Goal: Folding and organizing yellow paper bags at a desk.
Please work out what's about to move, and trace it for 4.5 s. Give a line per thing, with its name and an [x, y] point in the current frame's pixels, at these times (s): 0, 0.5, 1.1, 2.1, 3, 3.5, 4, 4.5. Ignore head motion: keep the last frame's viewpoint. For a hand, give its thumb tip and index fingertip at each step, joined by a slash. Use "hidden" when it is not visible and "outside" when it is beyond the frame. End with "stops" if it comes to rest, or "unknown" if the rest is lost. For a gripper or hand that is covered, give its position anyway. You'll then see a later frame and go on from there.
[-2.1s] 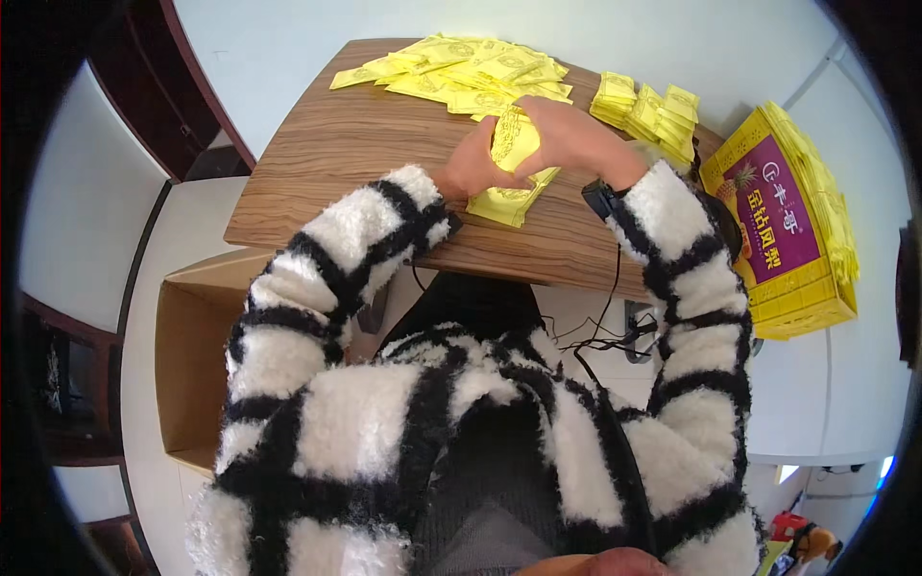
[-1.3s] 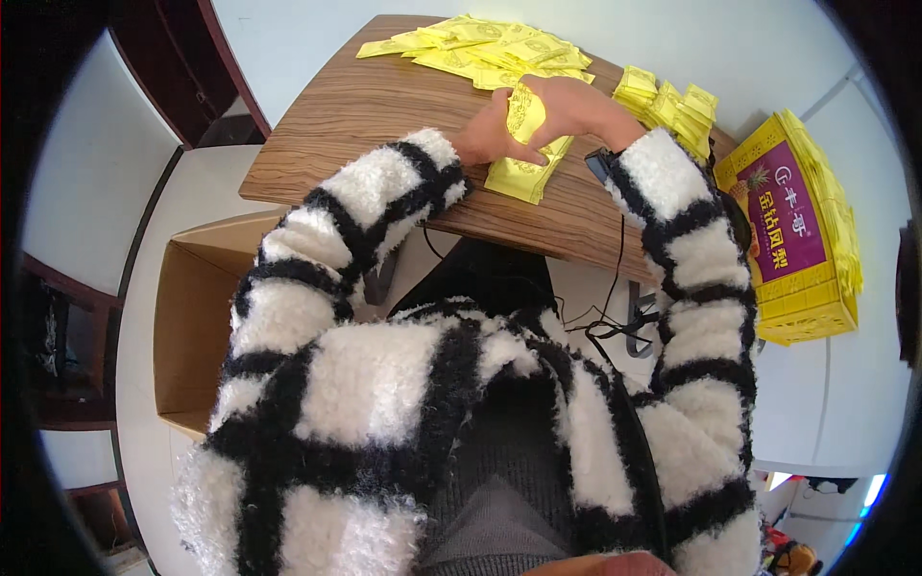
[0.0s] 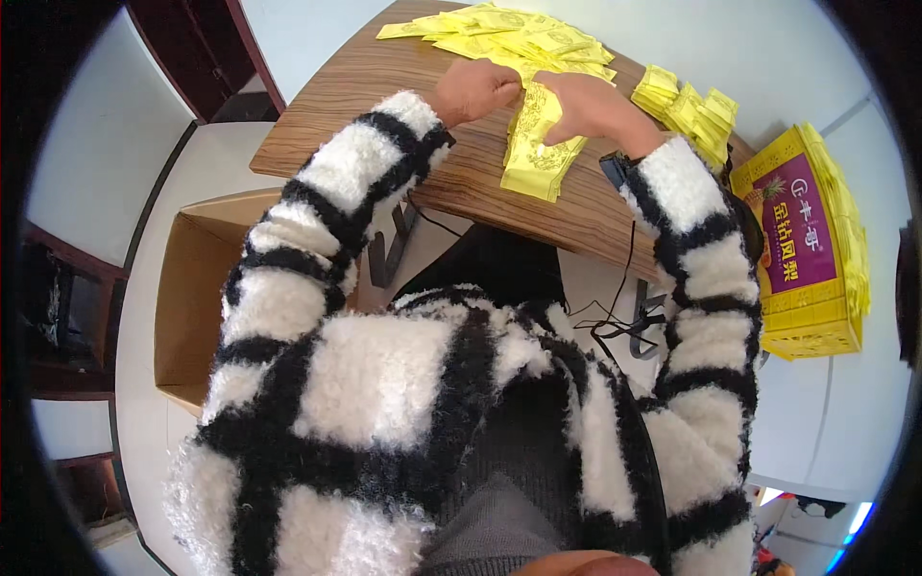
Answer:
bundle of yellow paper bags: [542, 137] [552, 128] [534, 120] [606, 121] [595, 147] [585, 144] [586, 144] [583, 132]
left hand: [521, 90]/[510, 91] [537, 145]/[529, 129] [600, 210]/[590, 169] [592, 163]/[588, 114] [561, 161]/[571, 117] [564, 164]/[575, 115] [557, 158]/[568, 115] [555, 150]/[564, 105]
right hand: [553, 139]/[538, 82] [557, 122]/[556, 73] [542, 116]/[557, 76] [602, 121]/[612, 99] [608, 168]/[620, 125] [580, 166]/[596, 123] [599, 166]/[603, 118] [597, 156]/[599, 110]

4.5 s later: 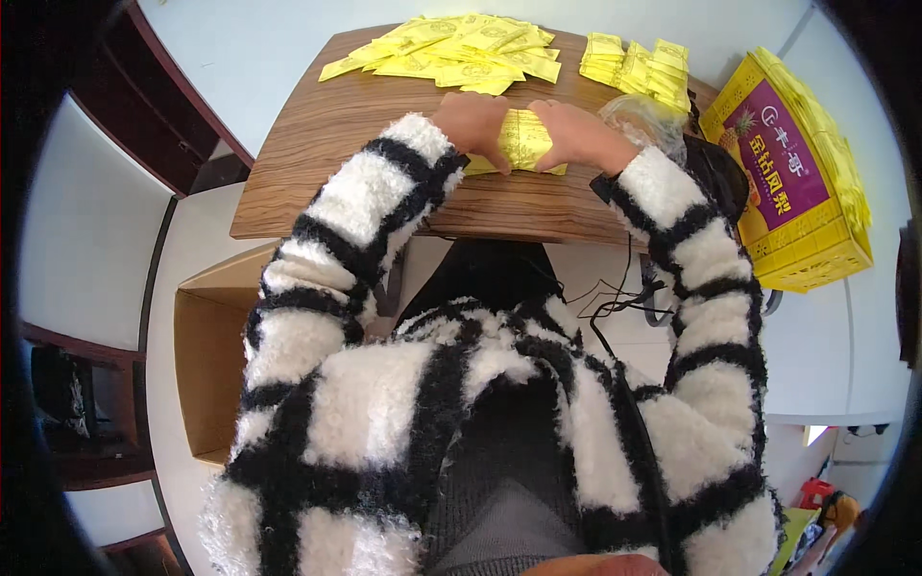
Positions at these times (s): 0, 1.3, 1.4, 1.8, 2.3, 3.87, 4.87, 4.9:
bundle of yellow paper bags: [521, 141] [504, 81] [508, 75] [500, 56] [496, 58] [666, 29] [642, 38] [642, 38]
left hand: [497, 168]/[497, 120] [505, 83]/[506, 86] [497, 54]/[515, 64] [471, 10]/[521, 21] [483, 6]/[519, 17] [687, 22]/[677, 25] [468, 17]/[468, 20] [465, 19]/[465, 22]
right hand: [542, 162]/[533, 114] [583, 42]/[568, 54] [580, 37]/[556, 51] [557, 16]/[535, 27] [559, 21]/[539, 28] [722, 73]/[716, 66] [663, 87]/[652, 82] [656, 87]/[645, 83]

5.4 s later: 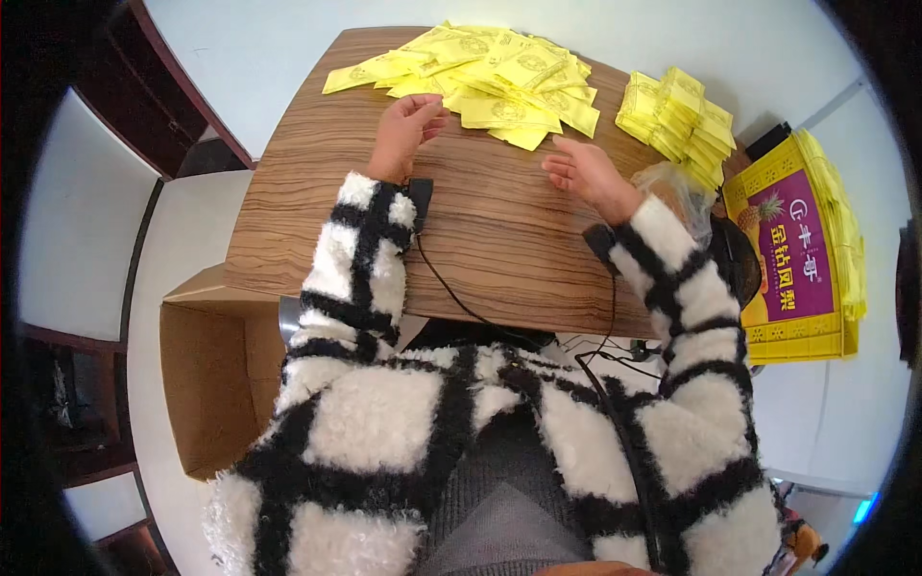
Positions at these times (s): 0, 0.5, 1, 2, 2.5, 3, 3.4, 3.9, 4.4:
yellow paper bag: [524, 135] [520, 139] [550, 180] [512, 210] [514, 228] [503, 211] [503, 211] [503, 211] hidden
yellow paper bag: [507, 114] [507, 114] [507, 114] [464, 123] [499, 139] [526, 127] [512, 177] [499, 186] [501, 200]
left hand: [438, 101]/[441, 98] [431, 117]/[433, 117] [448, 129]/[446, 123] [474, 196]/[481, 164] [436, 225]/[439, 194] [453, 188]/[448, 161] [466, 126]/[473, 118] [478, 141]/[482, 133] [477, 156]/[476, 144]
right hand: [555, 138]/[550, 144] [526, 142]/[527, 147] [559, 174]/[567, 177] [483, 142]/[498, 119] [483, 144]/[492, 144] [539, 123]/[537, 118] [569, 151]/[561, 152] [564, 167]/[563, 170] [561, 180]/[562, 178]

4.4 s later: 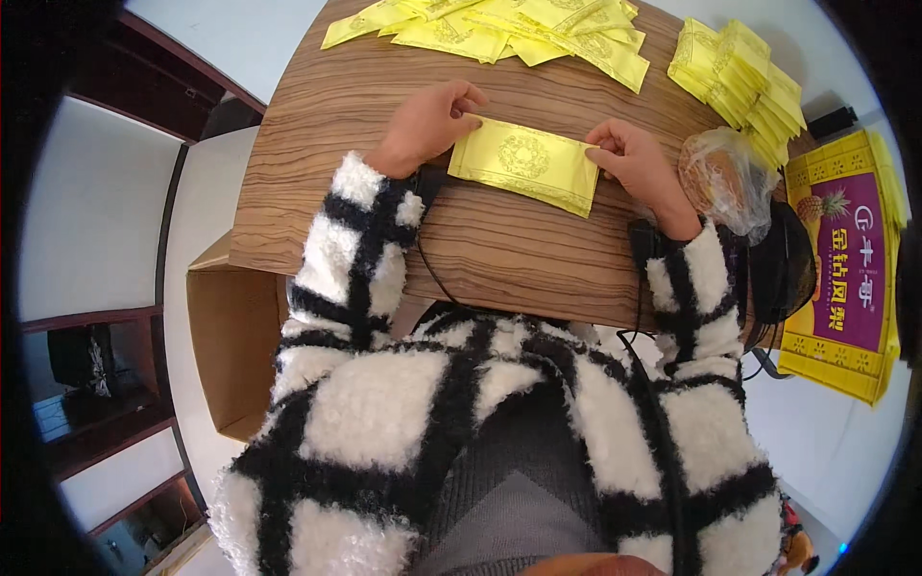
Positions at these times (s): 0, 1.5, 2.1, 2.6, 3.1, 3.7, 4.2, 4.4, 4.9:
yellow paper bag: hidden hidden hidden [516, 30] [494, 60] [553, 77] [535, 87] [541, 98] [533, 99]
left hand: [476, 119]/[476, 103] [539, 167]/[547, 109] [494, 120]/[490, 101] [489, 115]/[485, 97] [464, 111]/[461, 91] [476, 61]/[478, 74] [459, 38]/[474, 55] [459, 34]/[481, 53] [451, 37]/[478, 48]
right hand: [589, 149]/[591, 145] [594, 116]/[605, 109] [510, 31]/outside [513, 56]/[524, 17] [527, 60]/[523, 34] [618, 78]/[595, 73] [593, 100]/[582, 98] [598, 95]/[582, 98] [607, 93]/[583, 106]

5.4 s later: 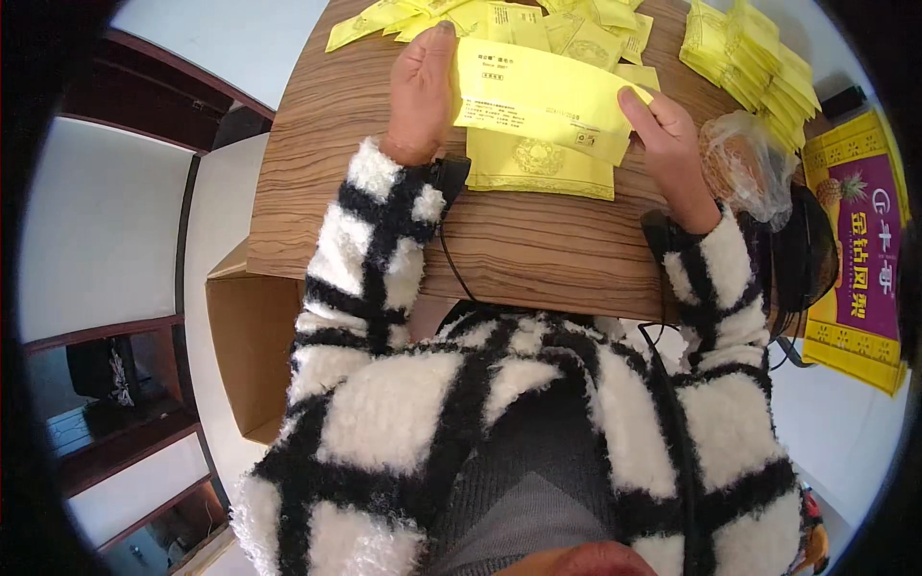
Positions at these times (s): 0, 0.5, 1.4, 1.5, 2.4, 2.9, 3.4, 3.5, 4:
yellow paper bag: [547, 99] [546, 74] [572, 101] [569, 92] [537, 121] [532, 153] [562, 151] [565, 150] [570, 150]
left hand: [445, 31]/[474, 39] [448, 36]/[474, 58] [512, 68]/[512, 64] [512, 81]/[508, 81] [483, 87]/[473, 92] [478, 141]/[480, 118] [533, 172]/[547, 106] [539, 179]/[558, 112] [534, 175]/[557, 111]
right hand: [622, 95]/[604, 99] [640, 91]/[621, 80] [644, 84]/[633, 77] [642, 85]/[633, 80] [605, 106]/[599, 104] [584, 136]/[584, 134] [603, 140]/[608, 108] [600, 156]/[599, 104] [595, 179]/[585, 115]

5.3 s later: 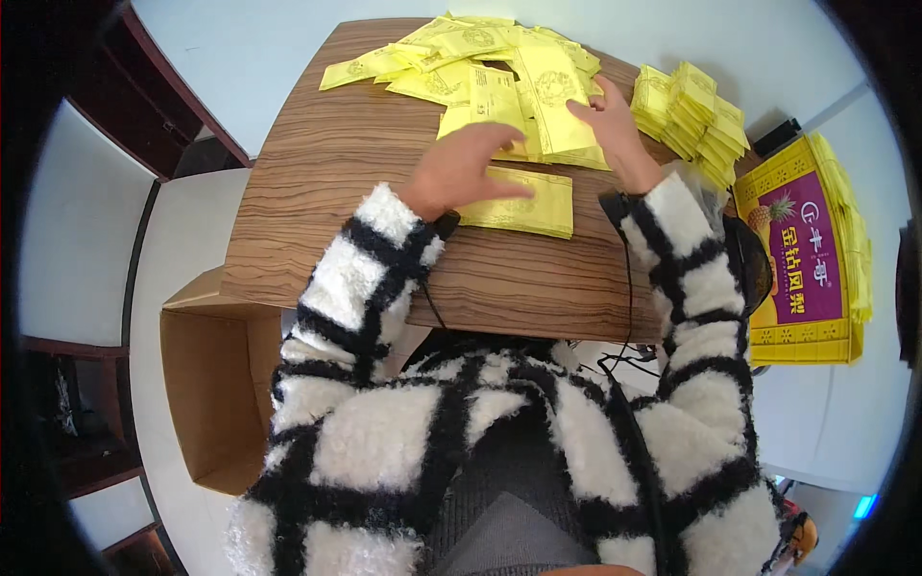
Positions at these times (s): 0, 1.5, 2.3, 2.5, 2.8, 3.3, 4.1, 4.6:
yellow paper bag: [555, 95] [526, 194] [539, 192] [526, 192] [526, 192] [526, 192] [526, 192] hidden
yellow paper bag: [571, 153] [571, 153] [571, 153] [571, 153] [567, 139] [610, 121] [533, 169] [530, 186]
left hand: [522, 194]/[513, 142] [499, 163]/[496, 148] [521, 216]/[529, 153] [533, 204]/[527, 149] [520, 152]/[504, 131] [507, 145]/[495, 125] [493, 133]/[490, 135] [498, 156]/[478, 157]
right hand: [563, 105]/[588, 81] [574, 201]/[586, 214] [595, 177]/[605, 193] [600, 156]/[609, 152] [569, 151]/[571, 108] [596, 109]/[604, 92] [599, 153]/[594, 163] [578, 179]/[590, 192]

